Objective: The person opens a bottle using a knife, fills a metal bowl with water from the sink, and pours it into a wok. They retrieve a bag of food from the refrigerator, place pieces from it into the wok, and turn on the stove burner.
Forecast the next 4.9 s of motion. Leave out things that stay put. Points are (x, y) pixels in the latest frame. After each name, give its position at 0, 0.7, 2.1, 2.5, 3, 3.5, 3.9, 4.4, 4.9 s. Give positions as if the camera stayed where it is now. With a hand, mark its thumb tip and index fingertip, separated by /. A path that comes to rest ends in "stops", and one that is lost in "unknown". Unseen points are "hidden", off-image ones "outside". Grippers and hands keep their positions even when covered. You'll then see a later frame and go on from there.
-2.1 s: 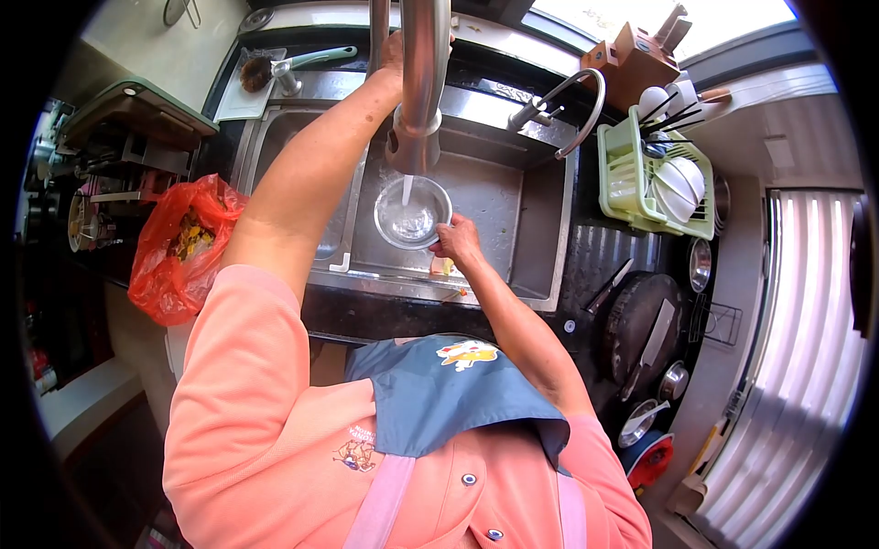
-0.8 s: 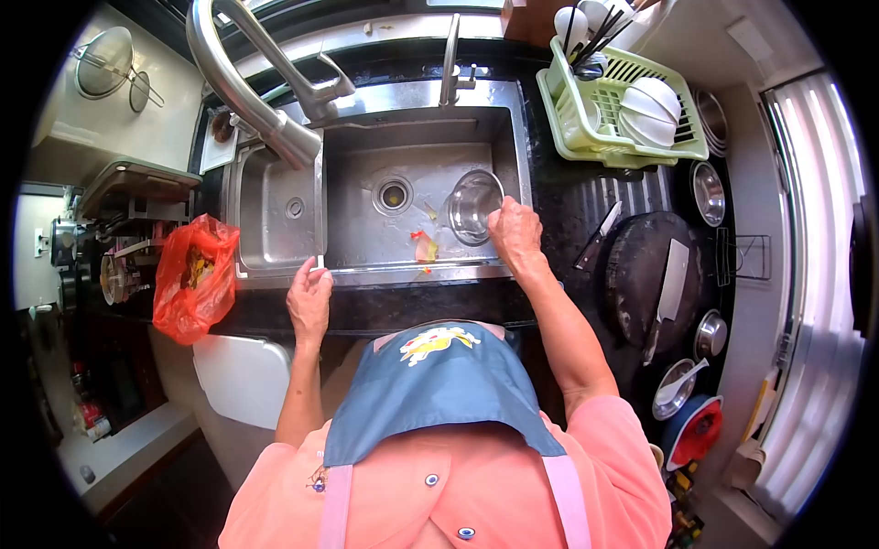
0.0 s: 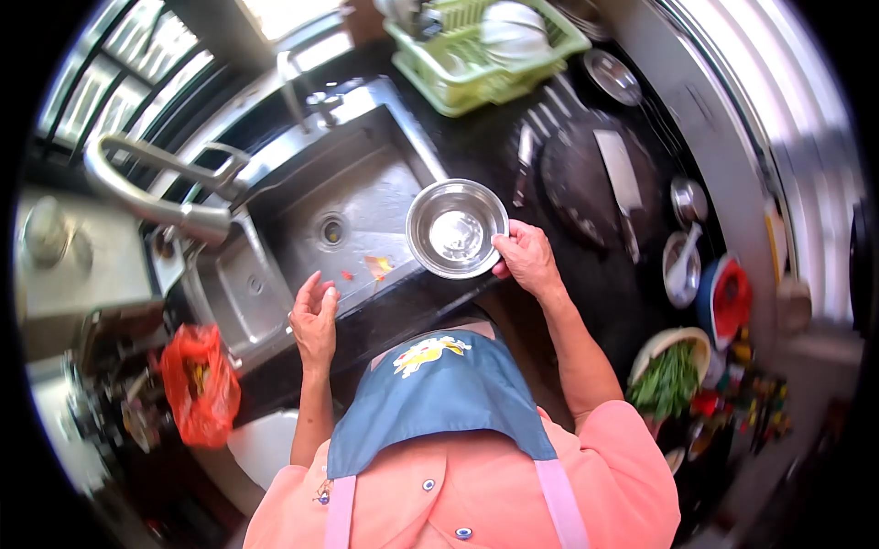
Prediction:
stainless steel bowl: (456, 228) (592, 497) (680, 547) (693, 532) (700, 534) (675, 548) (683, 544) (702, 531) (690, 542)
left hand: (333, 291)/(321, 273) (493, 438)/(496, 417) (595, 510)/(592, 499) (590, 527)/(585, 518) (594, 521)/(589, 512) stops
right hand: (495, 237)/(490, 243) (590, 503)/(580, 504) outside (692, 537)/(690, 537) (694, 542)/(691, 541) outside outside/(675, 548) (698, 538)/(700, 538) outside/(680, 548)

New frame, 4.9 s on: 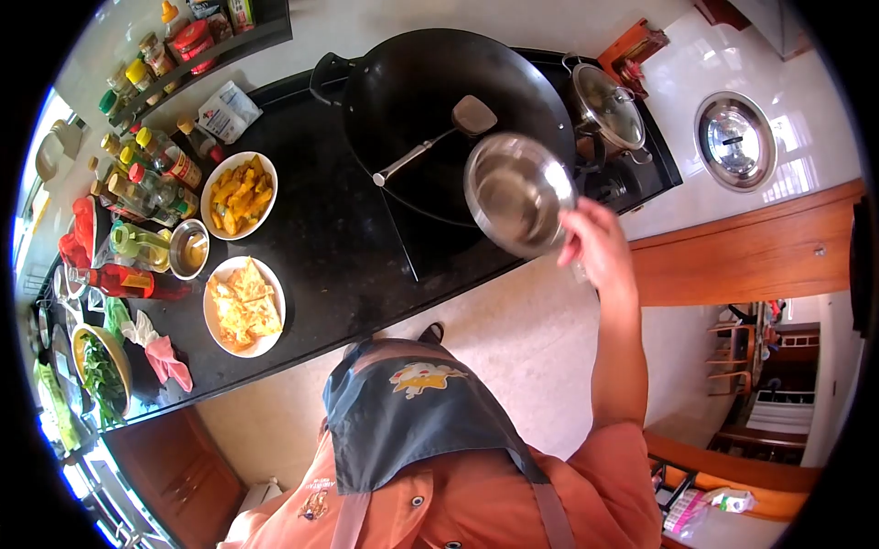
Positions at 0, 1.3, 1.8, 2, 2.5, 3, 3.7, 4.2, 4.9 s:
stainless steel bowl: (519, 194) (362, 266) (362, 266) (362, 266) (362, 266) (362, 266) (362, 266) (362, 266) hidden
long metal spatula: (438, 140) (460, 139) (514, 156) (458, 147) (327, 154) (327, 147) (320, 148) (320, 148) hidden
left hand: (327, 436)/(315, 433) (356, 356)/(355, 339) (362, 337)/(364, 324) (371, 337)/(372, 325) (344, 353)/(346, 341) (322, 368)/(325, 358) (344, 374)/(347, 363) (485, 418)/(482, 403) (630, 478)/(629, 473)
right hand: (563, 211)/(557, 217) (435, 155)/(437, 154) (518, 172)/(504, 191) (442, 181)/(427, 182) (281, 200)/(295, 193) (291, 180)/(300, 186) (321, 275)/(318, 248) (542, 419)/(557, 405) (622, 515)/(620, 512)

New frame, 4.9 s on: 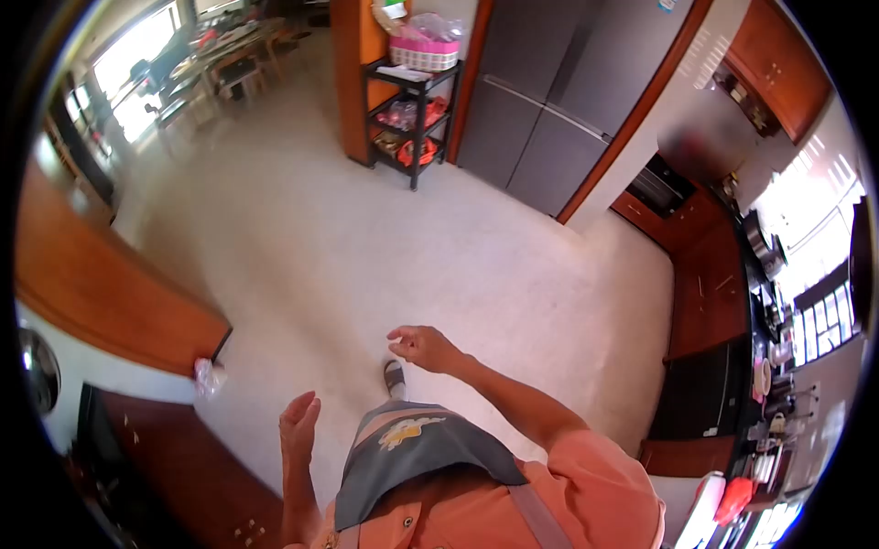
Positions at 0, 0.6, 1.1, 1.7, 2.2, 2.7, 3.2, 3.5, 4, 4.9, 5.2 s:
right-hand steel refrigerator door with blue sticker: (618, 62) (618, 62) (618, 62) (633, 42) (630, 36) (658, 40) (653, 26) stops
left-hand plain steel refrigerator door: (529, 38) (529, 38) (529, 38) (529, 38) (529, 38) (546, 1) outside outside outside outside outside
left hand: (316, 402)/(314, 394) (470, 174)/(469, 176) (499, 120)/(497, 127) (497, 81)/(495, 86) (518, 69)/(516, 80) (511, 85)/(526, 95) (507, 82)/(516, 93) (487, 45)/(480, 45) (460, 25)/(447, 27) (465, 33)/(452, 36) (472, 31)/(465, 34)
right hand: (392, 346)/(392, 337) (520, 204)/(517, 207) (583, 100)/(573, 106) (580, 105)/(561, 114) (578, 111)/(563, 108) (611, 145)/(606, 147) (602, 187)/(595, 186) (554, 138)/(553, 144) outside outside outside

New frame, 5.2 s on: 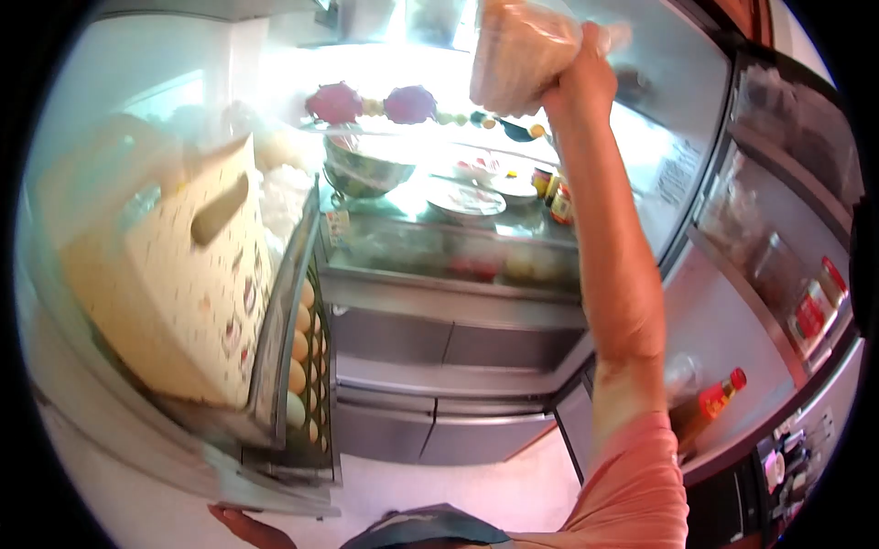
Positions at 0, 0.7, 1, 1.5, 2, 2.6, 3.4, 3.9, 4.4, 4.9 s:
clear plastic bag of orange-brown food slabs: (525, 55) (668, 544) (662, 539) (625, 545) outside outside (608, 539) outside outside hidden
right-hand steel refrigerator door with blue sticker: (755, 295) (755, 295) (755, 295) (755, 295) (755, 295) (678, 420) (569, 325) (555, 339) (555, 339) hidden
left-hand plain steel refrigerator door: (172, 274) (445, 392) (461, 392) (461, 392) (461, 392) (461, 392) (461, 392) (461, 392) (461, 392) hidden
left hand: (225, 508)/(218, 489) (524, 536)/(521, 500) outside/(678, 530) (642, 547)/(644, 530) (677, 534)/(696, 509) (625, 521)/(639, 499) (484, 382)/(514, 356) (537, 436)/(556, 413) unknown
right hand: (588, 29)/(565, 28) (696, 504)/(689, 487) (679, 540)/(674, 527) (638, 546)/(633, 534) outside outside (642, 538)/(631, 538) outside/(638, 548) unknown

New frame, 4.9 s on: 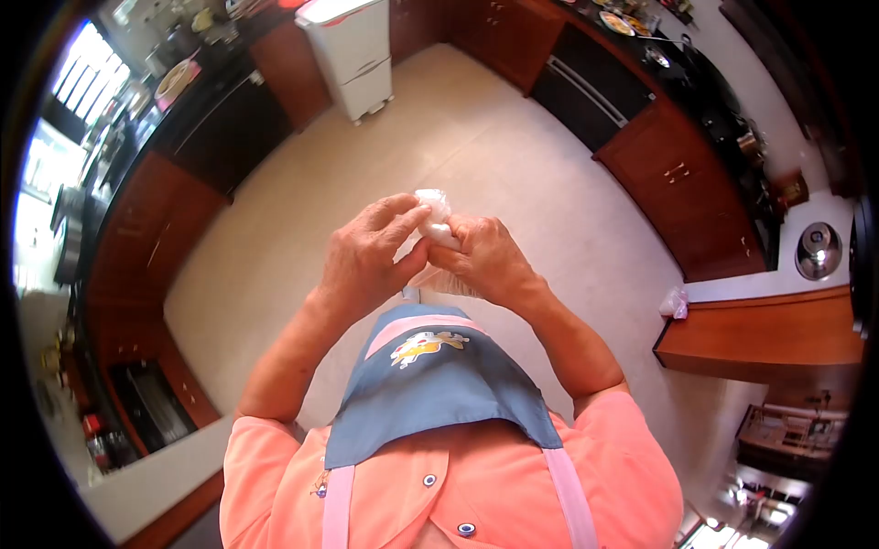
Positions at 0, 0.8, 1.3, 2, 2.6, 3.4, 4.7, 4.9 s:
clear plastic bag of orange-brown food slabs: (437, 240) (561, 62) (621, 39) (650, 20) (659, 24) (662, 33) (653, 39) (655, 38)
left hand: (423, 236)/(425, 210) (552, 52)/(557, 51) (611, 33)/(617, 34) (644, 15)/(646, 14) (649, 15)/(651, 13) (656, 30)/(657, 30) (650, 37)/(648, 40) (653, 35)/(651, 36)
right hand: (425, 246)/(440, 243) (562, 56)/(558, 63) (625, 36)/(622, 41) (655, 24)/(659, 26) (661, 65)/(661, 69) (669, 34)/(672, 34) (659, 34)/(658, 34) (659, 34)/(658, 35)

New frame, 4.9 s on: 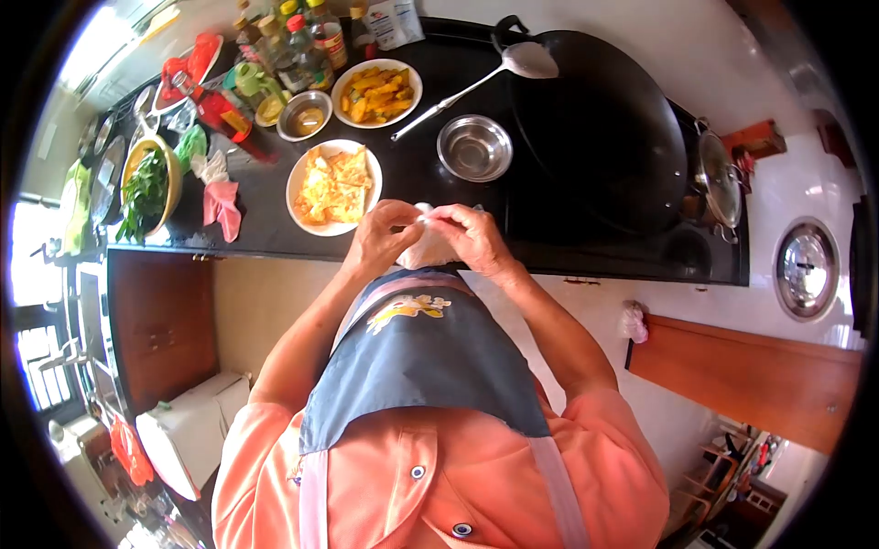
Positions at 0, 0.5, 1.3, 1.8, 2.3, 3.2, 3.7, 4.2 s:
left hand: (416, 226)/(415, 214) (417, 224)/(407, 226) (417, 222)/(415, 210) (424, 217)/(424, 205) (412, 213)/(417, 207) (413, 216)/(416, 201) (411, 212)/(413, 196) (426, 214)/(424, 198)
right hand: (432, 223)/(431, 215) (437, 232)/(433, 218) (435, 231)/(436, 224) (439, 229)/(436, 216) (437, 223)/(435, 210) (438, 222)/(435, 205) (438, 219)/(435, 207) (440, 211)/(436, 195)

